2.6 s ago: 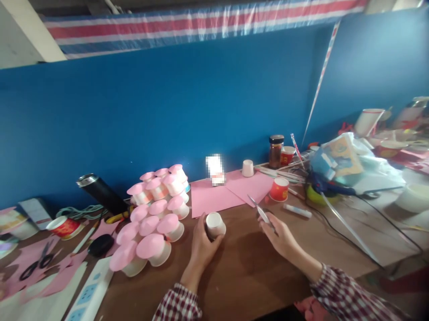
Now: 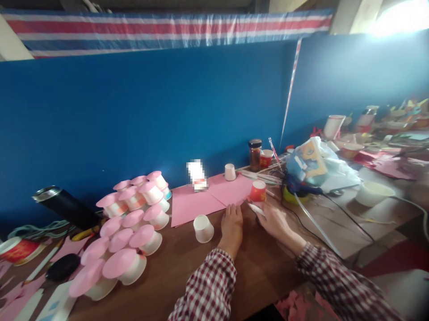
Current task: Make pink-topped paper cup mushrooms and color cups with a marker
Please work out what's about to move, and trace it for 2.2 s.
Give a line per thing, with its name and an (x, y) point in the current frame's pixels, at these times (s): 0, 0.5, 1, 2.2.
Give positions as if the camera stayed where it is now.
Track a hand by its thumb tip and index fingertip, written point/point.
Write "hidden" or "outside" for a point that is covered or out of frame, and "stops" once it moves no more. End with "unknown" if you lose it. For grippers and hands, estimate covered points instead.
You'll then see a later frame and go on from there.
white marker pen: (256, 210) (252, 200) (250, 203) (251, 205)
left hand: (236, 216)/(238, 206) (237, 213)/(237, 211) (238, 216)/(240, 214) (208, 238)/(190, 224)
right hand: (260, 211)/(254, 205) (252, 203)/(249, 205) (249, 206)/(244, 204) (244, 208)/(239, 207)

